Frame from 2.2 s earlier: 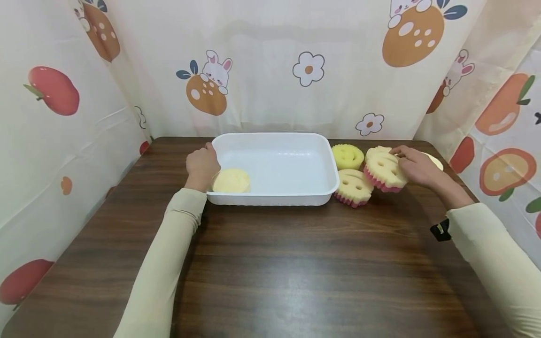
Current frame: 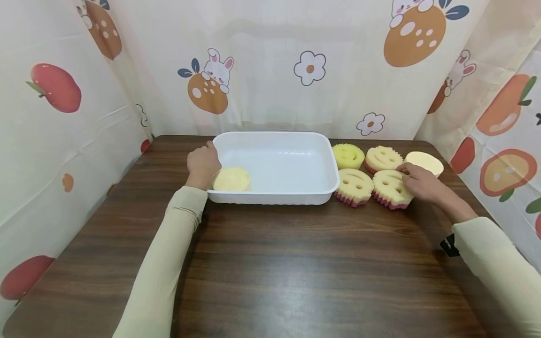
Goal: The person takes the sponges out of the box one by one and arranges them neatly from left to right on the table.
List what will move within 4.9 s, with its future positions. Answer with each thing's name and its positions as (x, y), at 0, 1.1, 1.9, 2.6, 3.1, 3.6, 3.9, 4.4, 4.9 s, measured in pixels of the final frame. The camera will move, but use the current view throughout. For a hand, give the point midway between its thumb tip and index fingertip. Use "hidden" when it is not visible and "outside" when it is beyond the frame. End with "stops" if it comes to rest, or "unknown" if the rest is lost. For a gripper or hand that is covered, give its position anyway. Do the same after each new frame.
right hand: (403, 172) (403, 172) (400, 164) (395, 156) (388, 153) (379, 150) (379, 147) (374, 143) (357, 140)

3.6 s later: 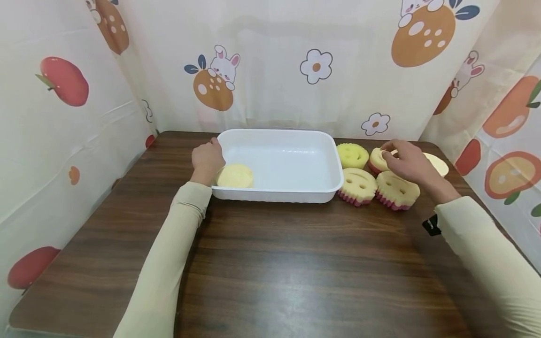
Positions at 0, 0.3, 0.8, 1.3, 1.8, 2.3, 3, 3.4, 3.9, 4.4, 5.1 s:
right hand: (384, 150) (384, 147) (379, 143) (362, 139) (347, 132) (324, 126) (309, 125) (298, 121) (284, 121) (274, 125) (263, 131)

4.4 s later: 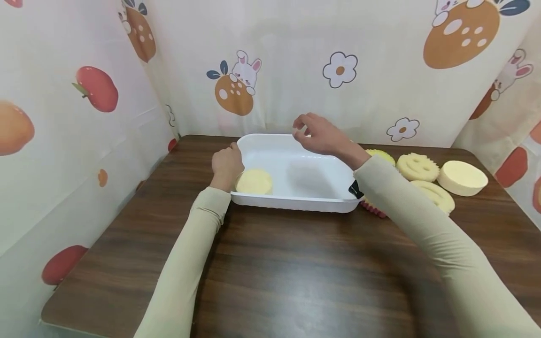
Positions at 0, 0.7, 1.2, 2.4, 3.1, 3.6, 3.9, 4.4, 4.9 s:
right hand: (294, 130) (283, 137) (277, 141) (262, 156) (256, 163) (255, 167) (253, 169) (253, 173) (255, 175)

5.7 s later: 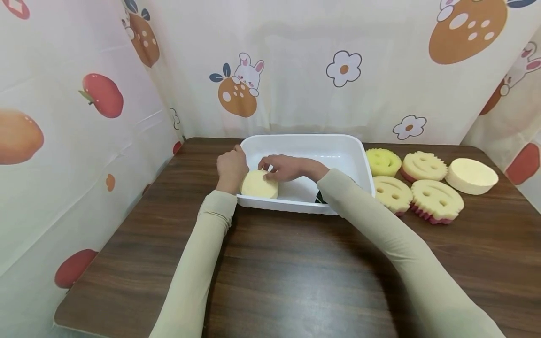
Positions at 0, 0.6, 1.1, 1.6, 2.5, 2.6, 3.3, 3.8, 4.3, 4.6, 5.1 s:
plain round pale yellow sponge: (260, 185) (260, 184) (262, 184) (265, 182) (269, 175) (270, 173) (280, 165) (288, 163) (307, 160) (312, 160) (332, 158)
right hand: (262, 175) (263, 174) (265, 173) (268, 170) (271, 159) (272, 158) (281, 149) (291, 146) (310, 142) (316, 142) (336, 140)

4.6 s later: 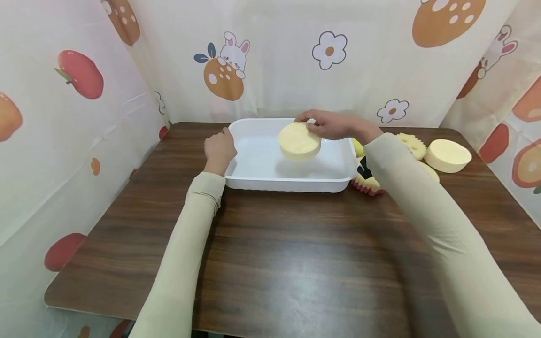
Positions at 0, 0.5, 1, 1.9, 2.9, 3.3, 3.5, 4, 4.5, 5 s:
plain round pale yellow sponge: (299, 141) (318, 139) (333, 137) (361, 141) (387, 148) (402, 155) (410, 155) (433, 162) (451, 163) (461, 169)
right hand: (303, 123) (322, 122) (337, 120) (368, 123) (397, 135) (417, 141) (431, 141) (457, 148) (476, 156) (485, 166)

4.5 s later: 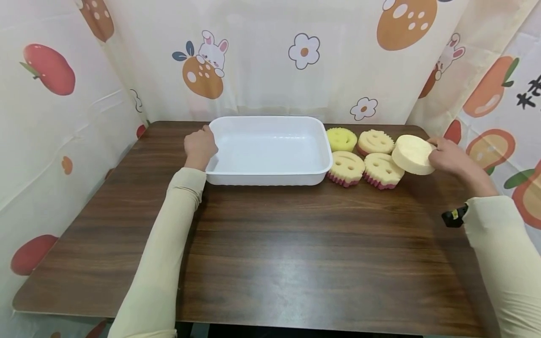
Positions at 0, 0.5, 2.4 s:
plain round pale yellow sponge: (414, 155) (423, 160) (422, 172)
right hand: (434, 148) (442, 156) (440, 166)

